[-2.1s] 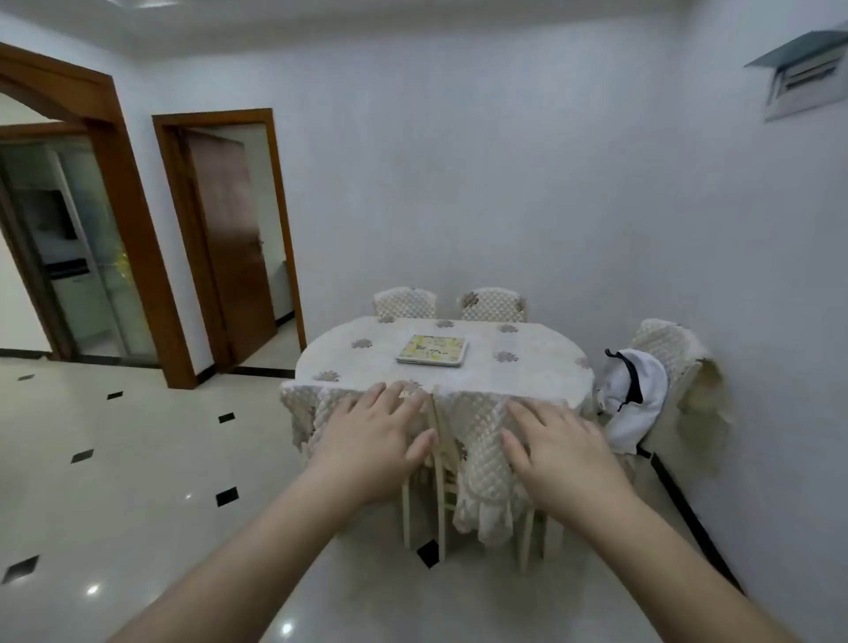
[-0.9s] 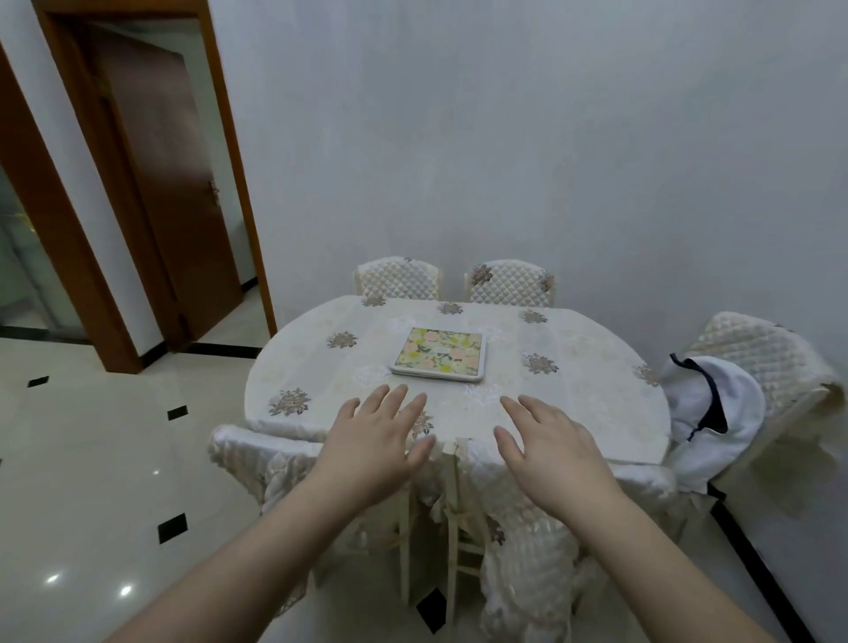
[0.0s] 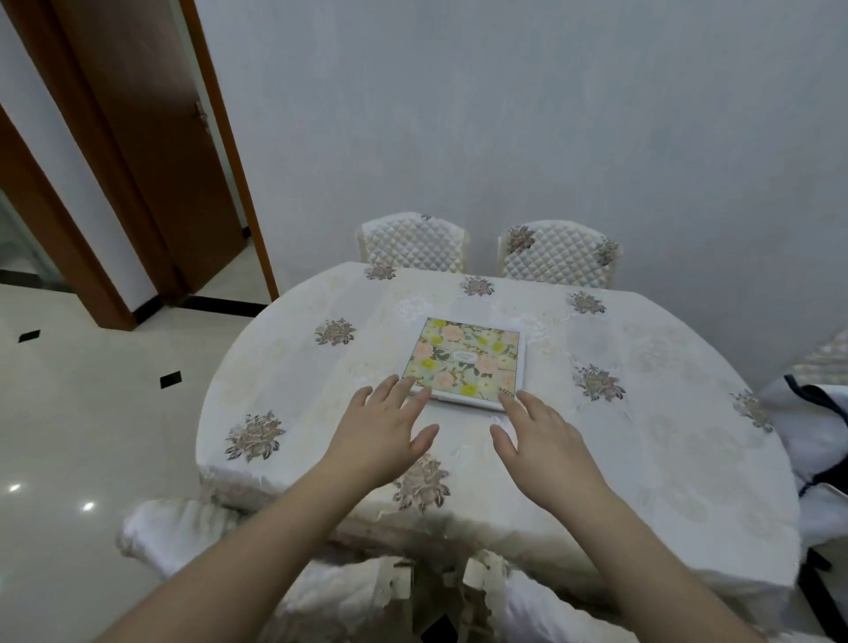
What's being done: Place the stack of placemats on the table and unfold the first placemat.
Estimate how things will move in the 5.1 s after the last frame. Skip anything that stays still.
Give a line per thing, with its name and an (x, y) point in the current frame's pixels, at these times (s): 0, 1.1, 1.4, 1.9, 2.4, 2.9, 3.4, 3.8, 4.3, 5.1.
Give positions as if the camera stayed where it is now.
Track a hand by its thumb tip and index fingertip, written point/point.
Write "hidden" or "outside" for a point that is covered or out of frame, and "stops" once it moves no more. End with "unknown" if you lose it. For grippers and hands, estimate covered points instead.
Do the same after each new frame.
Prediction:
yellow-green floral placemat: (464, 358) (464, 358) (464, 357) (463, 360) (484, 357) (539, 390) (605, 435) (626, 459) (601, 460) (582, 461)
left hand: (434, 424)/(429, 380) (421, 370)/(412, 349) (420, 367)/(407, 352) (411, 369)/(411, 361) (418, 370)/(417, 361) (457, 398)/(454, 398) (518, 453)/(517, 442) (546, 474)/(545, 467) (528, 477)/(525, 469) (517, 473)/(510, 477)
right hand: (495, 419)/(501, 386) (494, 374)/(511, 360) (497, 379)/(515, 369) (515, 377)/(519, 365) (549, 392)/(551, 374) (621, 445)/(627, 423) (714, 498)/(715, 473) (735, 518)/(732, 494) (684, 494)/(690, 485) (671, 501)/(663, 483)

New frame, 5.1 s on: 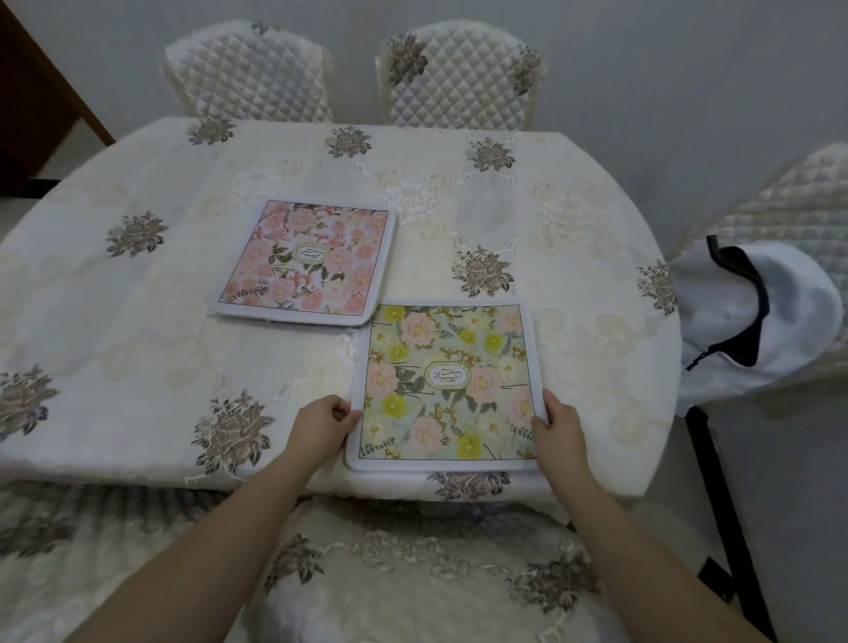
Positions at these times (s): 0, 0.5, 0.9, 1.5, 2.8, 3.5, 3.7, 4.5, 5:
left hand: (359, 410)/(348, 417) (360, 406)/(348, 414) (354, 408)/(340, 418) (388, 366)/(386, 355) (411, 353)/(404, 329) (377, 410)/(373, 372) (369, 412)/(363, 374) (375, 399)/(361, 372) (301, 397)/(300, 365)
right hand: (538, 418)/(535, 394) (537, 421)/(548, 399) (527, 420)/(540, 398) (490, 359)/(495, 337) (474, 353)/(486, 328) (475, 408)/(489, 375) (480, 410)/(496, 378) (472, 396)/(492, 374) (393, 395)/(417, 360)

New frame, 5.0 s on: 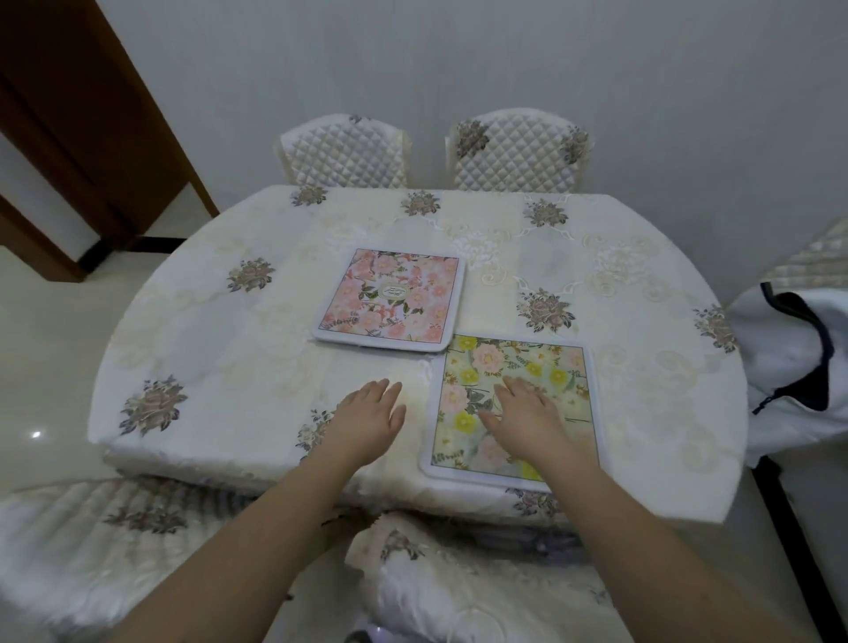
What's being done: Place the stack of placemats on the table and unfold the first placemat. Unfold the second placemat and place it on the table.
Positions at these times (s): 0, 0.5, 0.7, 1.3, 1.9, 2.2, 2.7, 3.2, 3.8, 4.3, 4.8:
pink floral placemat: (394, 294) (394, 294) (394, 294) (394, 294) (394, 294) (394, 292) (392, 291) (387, 295) (368, 303) (322, 326) (256, 379)
left hand: (399, 403)/(395, 378) (318, 403)/(325, 369) (318, 393)/(325, 360) (344, 349)/(345, 324) (338, 318)/(335, 298) (344, 312)/(342, 299) (343, 298)/(338, 282) (315, 300)/(314, 278) (279, 316)/(291, 298) (233, 322)/(239, 313) (150, 380)/(158, 373)
right hand: (480, 404)/(497, 377) (382, 418)/(407, 385) (382, 404)/(407, 371) (407, 361)/(426, 333) (414, 328)/(430, 308) (422, 326)/(441, 308) (426, 312)/(445, 302) (439, 321)/(454, 296) (422, 347)/(428, 321) (379, 356)/(386, 351) (323, 407)/(330, 396)

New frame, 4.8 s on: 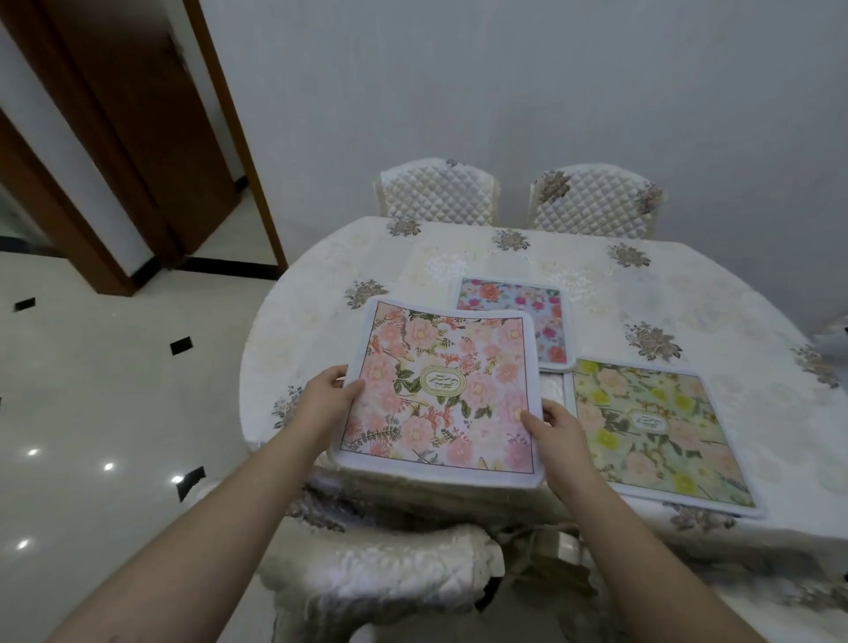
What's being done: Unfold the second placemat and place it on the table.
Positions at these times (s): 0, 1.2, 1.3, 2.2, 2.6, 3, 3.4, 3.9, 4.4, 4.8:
pink floral placemat: (441, 384) (349, 382) (351, 378) (359, 380) stops
left hand: (361, 378)/(361, 373) (287, 376)/(286, 372) (289, 374)/(288, 370) (298, 384)/(291, 361) (331, 362)/(344, 344) (346, 356)/(352, 336) (328, 344)/(328, 325) (345, 378)/(345, 363) (310, 385)/(313, 361) (302, 383)/(308, 358)
right hand: (524, 411)/(523, 402) (410, 399)/(412, 398) (412, 395)/(414, 394) (417, 404)/(426, 390) (363, 350)/(371, 339) (366, 353)/(382, 335) (405, 357)/(426, 343) (351, 381)/(367, 369) (384, 394)/(406, 373) (401, 395)/(419, 377)

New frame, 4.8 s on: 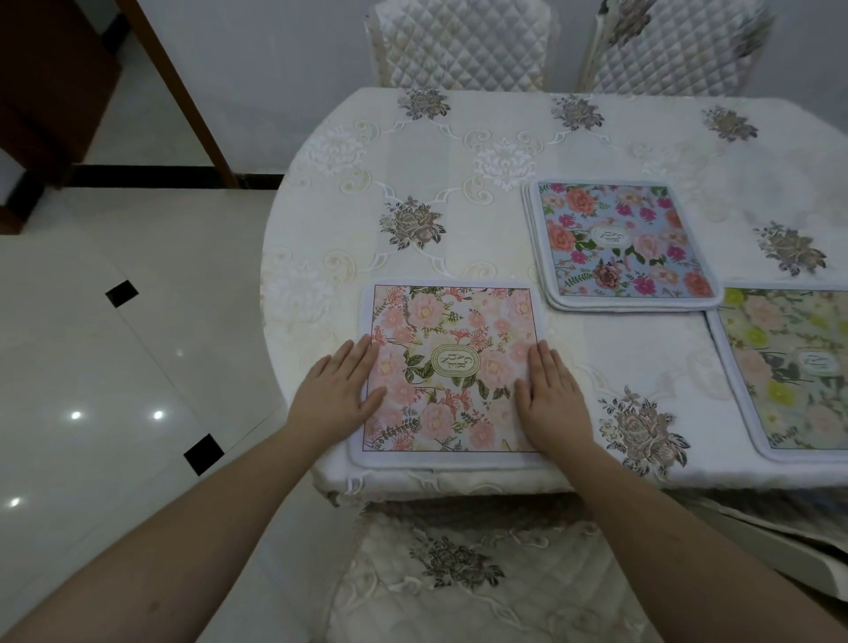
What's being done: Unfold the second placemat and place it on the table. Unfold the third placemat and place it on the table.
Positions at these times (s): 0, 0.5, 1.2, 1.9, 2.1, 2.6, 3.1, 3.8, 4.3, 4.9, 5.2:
left hand: (382, 386)/(372, 342) (402, 350)/(379, 310) (434, 472)/(408, 384) (18, 543)/(63, 395) outside outside outside outside outside outside outside
right hand: (522, 378)/(536, 346) (501, 368)/(519, 336) (558, 463)/(570, 398) (170, 498)/(244, 409) outside/(17, 370) outside outside/(66, 171) outside outside/(63, 1) outside outside

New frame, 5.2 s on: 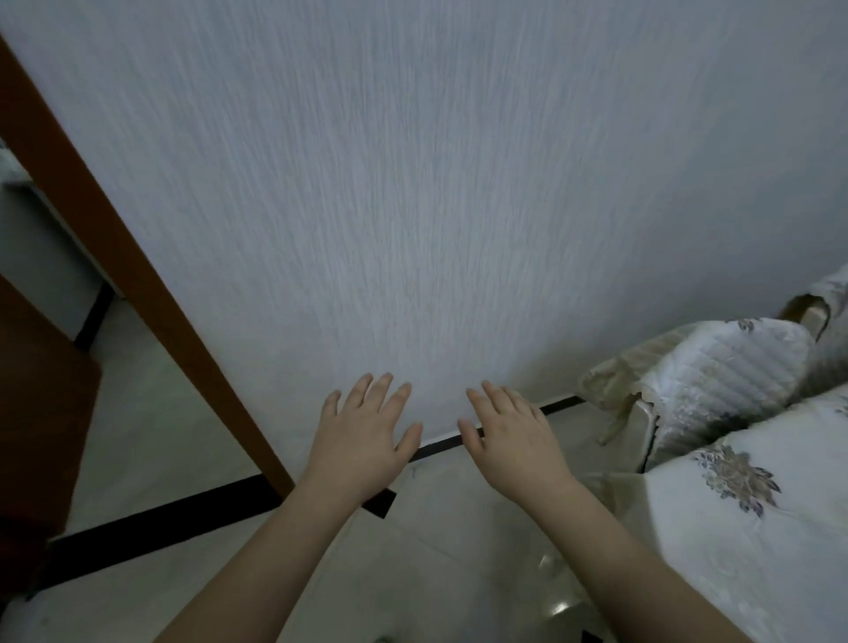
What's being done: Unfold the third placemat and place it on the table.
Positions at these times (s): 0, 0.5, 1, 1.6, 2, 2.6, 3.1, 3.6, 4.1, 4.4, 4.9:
left hand: (419, 422)/(405, 380) (464, 331)/(468, 306) (571, 273)/(572, 261) (617, 233)/(623, 232) (689, 241)/(700, 240) (820, 269)/(844, 276) outside outside outside outside outside
right hand: (464, 419)/(470, 386) (506, 341)/(521, 327) (597, 282)/(609, 284) (638, 251)/(655, 259) (698, 252)/(723, 257) (813, 289)/(837, 307) outside outside outside outside outside

